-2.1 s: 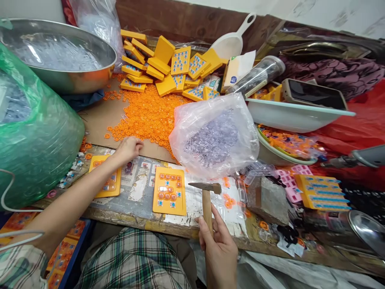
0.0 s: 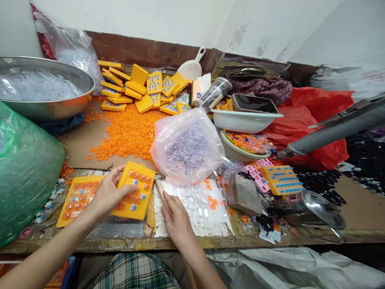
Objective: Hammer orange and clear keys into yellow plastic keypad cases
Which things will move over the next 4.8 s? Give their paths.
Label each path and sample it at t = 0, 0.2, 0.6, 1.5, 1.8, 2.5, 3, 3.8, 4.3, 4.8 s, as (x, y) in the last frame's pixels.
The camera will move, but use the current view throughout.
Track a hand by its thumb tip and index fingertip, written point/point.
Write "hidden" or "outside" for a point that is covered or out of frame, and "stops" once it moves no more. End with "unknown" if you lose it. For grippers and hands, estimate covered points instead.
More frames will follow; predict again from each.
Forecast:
wooden-handled hammer: (171, 221) (175, 233) stops
yellow keypad case: (134, 191) (146, 173) (150, 202) (148, 208) (148, 213) (149, 214) (151, 216) (158, 221) (154, 218) (157, 219)
left hand: (139, 183)/(131, 167) (149, 171)/(143, 160) (146, 196)/(143, 181) (142, 207)/(138, 199) (142, 216)/(137, 208) (143, 214)/(140, 203) (148, 219)/(146, 211) (150, 203)/(156, 199) (152, 204)/(153, 197) (155, 208)/(153, 201)
right hand: (164, 206)/(159, 191) (174, 187)/(166, 180) (170, 154)/(173, 151) (164, 209)/(168, 205) (164, 210)/(165, 196) (166, 218)/(167, 198) (165, 218)/(174, 207) (162, 214)/(154, 209) (159, 208)/(161, 195) (158, 209)/(167, 194)

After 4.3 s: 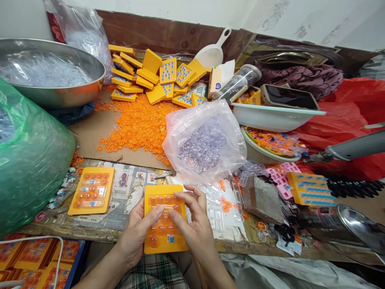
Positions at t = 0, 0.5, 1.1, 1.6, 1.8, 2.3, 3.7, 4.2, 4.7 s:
wooden-handled hammer: (167, 181) (167, 181) (167, 181) (167, 181) hidden hidden (171, 189) (178, 194) (185, 198)
yellow keypad case: (165, 219) (168, 221) (162, 209) (164, 207) (165, 204) (162, 198) (92, 189) stops
yellow keypad case: (159, 92) (159, 92) (159, 92) (159, 92) (159, 92) (159, 92) (159, 92) (167, 90) (140, 146)
long clear plastic key: hidden hidden (200, 201) (195, 201) (167, 220) (164, 217) hidden hidden hidden
left hand: (164, 205)/(164, 196) (166, 209)/(163, 200) (154, 201)/(156, 191) (160, 219)/(159, 191) (161, 214)/(161, 191) (165, 215)/(162, 191) (151, 115)/(144, 103) (173, 92)/(169, 89) (138, 127)/(143, 127)
right hand: (171, 209)/(173, 195) (170, 210)/(179, 195) (201, 200)/(197, 193) (201, 206)/(192, 197) (189, 227)/(172, 220) (183, 223)/(181, 213) (157, 218)/(151, 202) unknown

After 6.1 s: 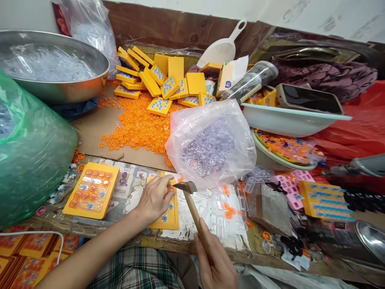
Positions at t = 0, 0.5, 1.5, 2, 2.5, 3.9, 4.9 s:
wooden-handled hammer: (197, 222) (200, 221) (195, 222) (209, 223) (194, 226) (190, 220) (205, 221)
left hand: (171, 190)/(173, 180) (171, 181)/(172, 169) (164, 189)/(167, 176) (173, 175)/(177, 178) (164, 193)/(169, 184) (165, 189)/(163, 163) (160, 164)/(166, 166)
right hand: (199, 243)/(200, 220) (200, 242)/(201, 219) (196, 241)/(193, 219) (205, 243)/(213, 224) (193, 245)/(196, 225) (194, 242)/(192, 220) (199, 239)/(207, 222)

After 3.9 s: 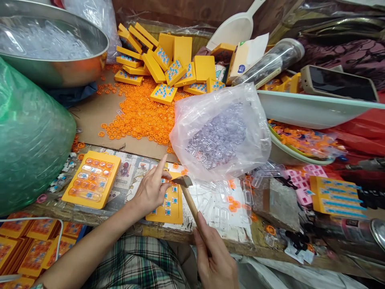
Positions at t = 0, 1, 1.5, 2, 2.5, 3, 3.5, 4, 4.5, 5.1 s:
wooden-handled hammer: (194, 213) (210, 214) (200, 214) (184, 210) (204, 212) (192, 212) (191, 211) (189, 211) (194, 210) (200, 210)
left hand: (168, 181)/(168, 154) (164, 155)/(170, 157) (163, 157)/(169, 152) (159, 181)/(164, 167) (175, 152)/(179, 156) (154, 181)/(160, 168) (156, 182)/(154, 163) (159, 183)/(158, 161) (158, 156)/(160, 152) (158, 149)/(164, 150)
right hand: (198, 235)/(197, 213) (203, 231)/(211, 215) (195, 231)/(203, 214) (189, 232)/(185, 212) (199, 231)/(207, 213) (191, 234)/(196, 216) (193, 233)/(196, 215) (193, 234)/(191, 213) (189, 230)/(200, 210) (190, 228)/(203, 208)

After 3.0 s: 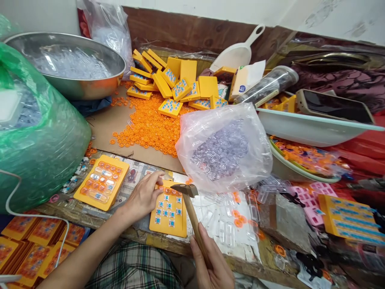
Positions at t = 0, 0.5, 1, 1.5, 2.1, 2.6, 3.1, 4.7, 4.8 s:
wooden-handled hammer: (194, 222) (194, 221) (192, 221) (197, 221) (203, 222) (205, 229) (207, 237) hidden (204, 246)
left hand: (158, 189)/(165, 176) (160, 190)/(159, 172) (163, 191)/(162, 170) (163, 165)/(165, 162) (163, 158)/(168, 160) (183, 204)/(188, 184) (182, 206)/(186, 184) (172, 209)/(178, 195) (171, 208)/(175, 191)
right hand: (194, 246)/(199, 226) (196, 245)/(199, 224) (196, 245)/(194, 222) (191, 241)/(202, 220) (192, 240)/(206, 220) unknown

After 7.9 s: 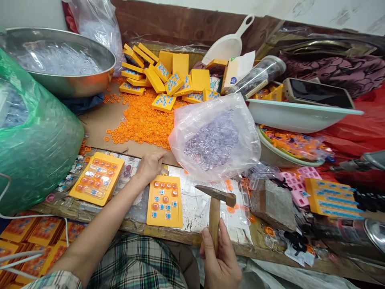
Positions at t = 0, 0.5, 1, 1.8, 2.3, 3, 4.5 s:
wooden-handled hammer: (214, 225) (202, 235) (205, 228) (209, 220) (206, 237) (210, 235) (180, 247)
left hand: (162, 158)/(168, 155) (164, 200)/(172, 183) (161, 206)/(164, 186) (170, 156)/(173, 157) (168, 208)/(176, 195) (168, 170)/(171, 166) (151, 215)/(154, 200)
right hand: (205, 233)/(221, 220) (200, 252)/(206, 233) unknown

